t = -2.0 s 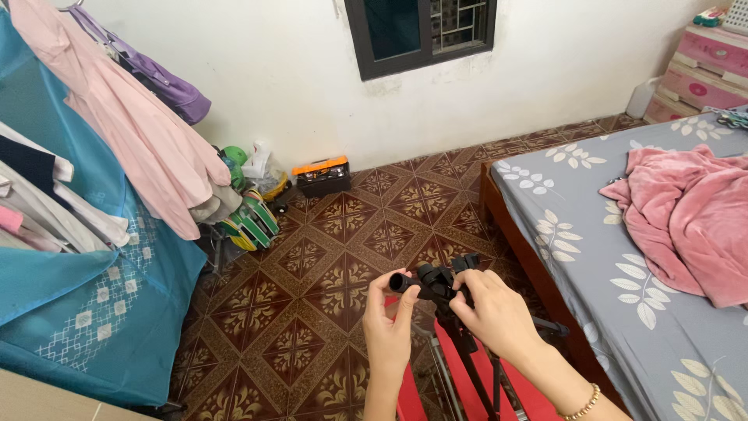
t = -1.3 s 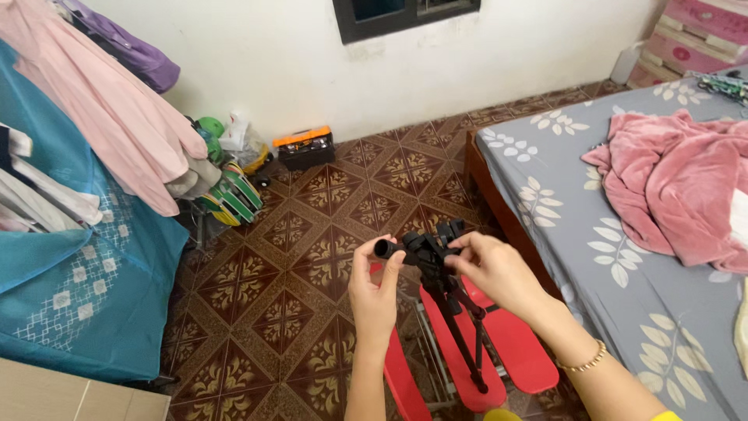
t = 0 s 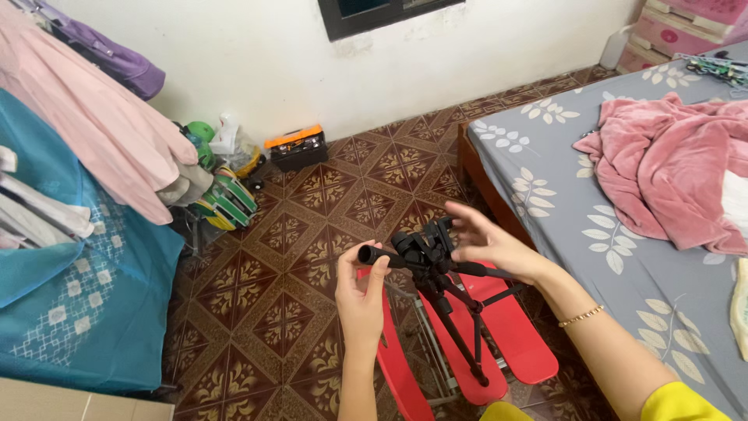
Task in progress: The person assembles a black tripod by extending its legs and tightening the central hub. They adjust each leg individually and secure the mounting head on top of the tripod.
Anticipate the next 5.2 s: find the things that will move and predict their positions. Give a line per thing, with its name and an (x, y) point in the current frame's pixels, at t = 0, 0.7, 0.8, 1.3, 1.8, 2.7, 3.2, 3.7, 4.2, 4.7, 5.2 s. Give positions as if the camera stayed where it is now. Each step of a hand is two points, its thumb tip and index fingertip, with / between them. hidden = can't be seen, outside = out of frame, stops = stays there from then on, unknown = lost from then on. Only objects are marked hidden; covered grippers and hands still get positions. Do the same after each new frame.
black tripod: (439, 278) (439, 282) (440, 284) (446, 280) (460, 279) (448, 285) (466, 268) (495, 262) (490, 266) (481, 265) (484, 271)
left hand: (383, 259)/(374, 245) (385, 257)/(375, 245) (386, 258)/(377, 245) (393, 251)/(381, 240) (415, 243)/(403, 232) (416, 247)/(405, 235) (417, 230)/(406, 217) (457, 213)/(445, 199) (453, 216)/(441, 203) (457, 217)/(446, 204) (458, 222)/(448, 208)
right hand: (456, 258)/(446, 207) (458, 273)/(462, 219) (457, 274)/(461, 220) (464, 272)/(465, 222) (477, 266)/(476, 218) (470, 269)/(477, 221) (475, 262)/(479, 209) (498, 251)/(501, 201) stops

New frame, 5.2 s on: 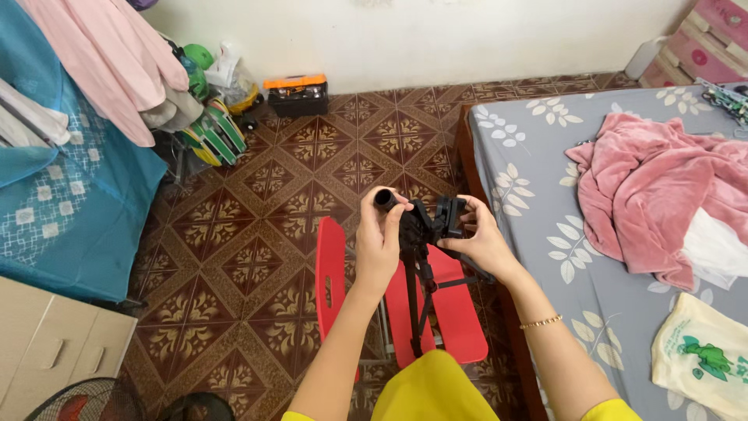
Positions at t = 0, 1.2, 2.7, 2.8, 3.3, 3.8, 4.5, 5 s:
black tripod: (418, 255) (429, 255) (432, 263) (433, 262) (433, 248) (435, 247) (426, 251) (424, 250)
left hand: (398, 207)/(394, 192) (403, 199)/(397, 183) (441, 252)/(402, 212) (441, 252)/(402, 211) (439, 259)/(407, 214) (444, 266)/(410, 218) (439, 264)/(408, 224) (432, 247)/(420, 246)
right hand: (439, 244)/(458, 199) (443, 239)/(460, 194) (434, 247)/(449, 221) (432, 251)/(451, 222) (434, 243)/(435, 229) (438, 249)/(438, 232) (432, 254)/(432, 235) (437, 223)/(449, 199)

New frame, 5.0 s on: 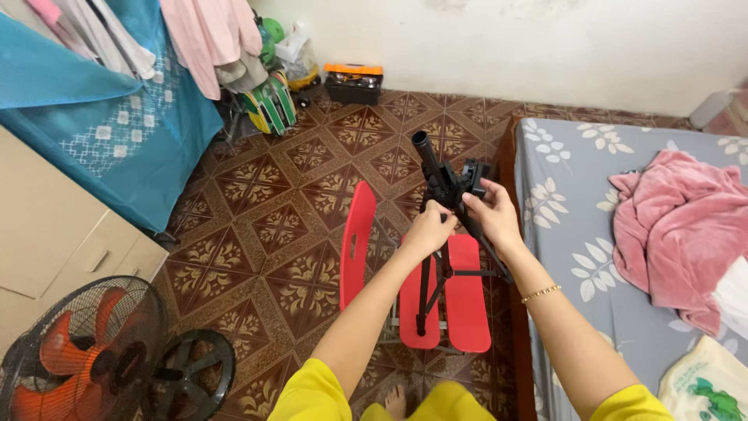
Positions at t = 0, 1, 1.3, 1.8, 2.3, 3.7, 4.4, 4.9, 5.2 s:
black tripod: (446, 220) (454, 225) (463, 225) (467, 226) (447, 217) (450, 214) (468, 214) (454, 213) (450, 213)
left hand: (455, 218)/(443, 216) (460, 186)/(460, 178) (456, 186)/(445, 162) (466, 184)/(443, 162) (455, 229)/(426, 192) (444, 228)/(423, 193) (468, 222)/(448, 222) (461, 244)/(441, 236) (462, 242)/(455, 237)
right hand: (464, 195)/(479, 178) (477, 200)/(481, 171) (482, 202)/(488, 173) (486, 204)/(503, 170) (464, 200)/(485, 180) (446, 189)/(459, 155) (487, 187)/(479, 153) (482, 191)/(477, 154) (483, 195)/(483, 157)

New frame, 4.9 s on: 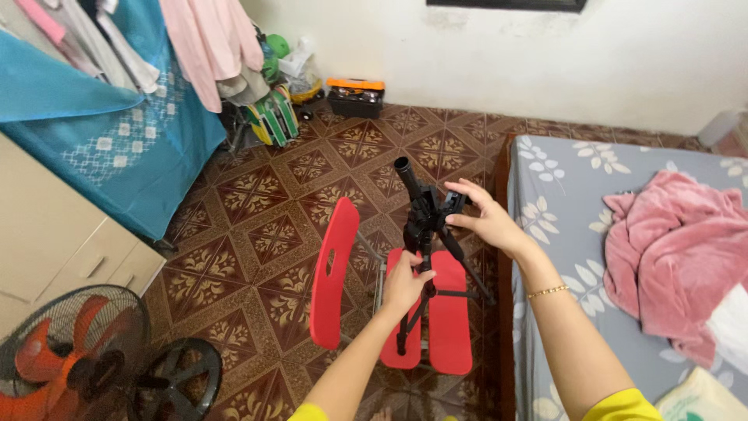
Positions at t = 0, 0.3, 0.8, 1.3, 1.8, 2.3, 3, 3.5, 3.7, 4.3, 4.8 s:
black tripod: (425, 240) (422, 239) (424, 244) (435, 237) (437, 243) (437, 241) (417, 246) (403, 243) (406, 244) (413, 243) (395, 243)
left hand: (434, 270)/(416, 261) (436, 268)/(431, 262) (399, 247)/(406, 247) (412, 236)/(414, 226) (412, 237)/(413, 223) (426, 177)/(450, 171) (430, 188)/(439, 187) (412, 157)/(424, 164) (405, 158)/(415, 172) (410, 199)/(418, 194) (381, 201)/(391, 192)
right hand: (449, 221)/(446, 184) (449, 225)/(451, 187) (448, 229)/(447, 192) (463, 225)/(462, 189) (466, 225)/(465, 189) (467, 228)/(468, 189) (447, 235)/(460, 190) (421, 219)/(432, 179) (419, 218)/(418, 193) (443, 209)/(447, 190) (425, 208)/(424, 199)

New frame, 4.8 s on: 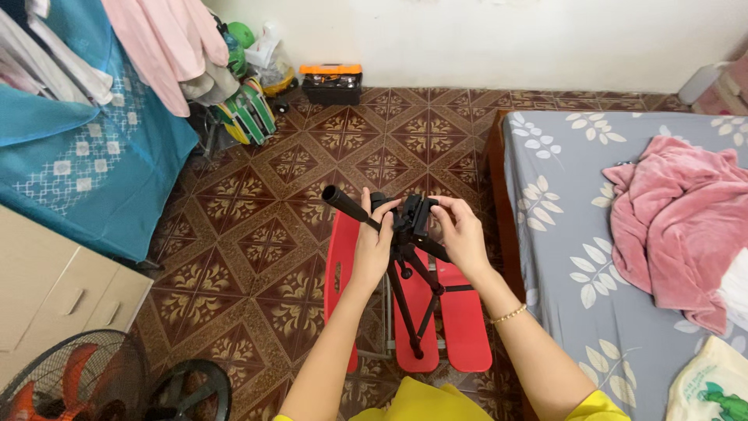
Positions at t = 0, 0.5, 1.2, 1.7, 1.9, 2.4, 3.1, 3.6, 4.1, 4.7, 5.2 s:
black tripod: (409, 253) (409, 251) (412, 252) (412, 250) (414, 250) (407, 247) (396, 245) (398, 249) (406, 253) (408, 249) (399, 254)
left hand: (389, 209)/(399, 197) (392, 214)/(401, 203) (417, 228)/(406, 212) (418, 228)/(403, 208) (415, 232)/(385, 207) (381, 222)/(343, 195) (341, 203)/(317, 179) (372, 225)/(363, 200) (401, 243)/(381, 217) (402, 261)/(380, 210) (390, 265)/(363, 217)
right hand: (437, 210)/(434, 200) (446, 213)/(441, 201) (429, 208)/(422, 195) (429, 205)/(419, 190) (421, 204)/(420, 194) (416, 206)/(413, 193) (399, 206)/(403, 189) (405, 217)/(409, 198) (428, 233)/(427, 213) (439, 271)/(447, 247) (434, 294)/(444, 252)

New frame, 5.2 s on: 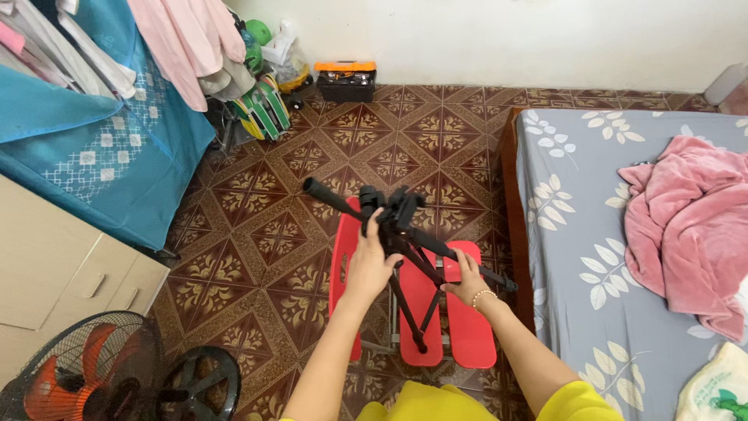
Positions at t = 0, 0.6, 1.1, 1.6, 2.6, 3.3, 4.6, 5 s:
black tripod: (409, 248) (359, 249) (354, 256) (348, 257) (348, 251) (342, 244) (346, 260) (349, 263)
left hand: (399, 258)/(374, 210) (328, 258)/(287, 234) (333, 276)/(300, 262) (405, 254)/(394, 264) (404, 249)/(391, 254) (402, 244)/(398, 253) (447, 277)/(443, 282) (367, 309)/(366, 305)
right hand: (443, 290)/(454, 247) (416, 285)/(414, 246) (438, 269)/(437, 256) (472, 279)/(467, 266) (490, 271)/(491, 262) (488, 274)/(491, 264) (495, 274)/(491, 269) (478, 295)/(490, 267)

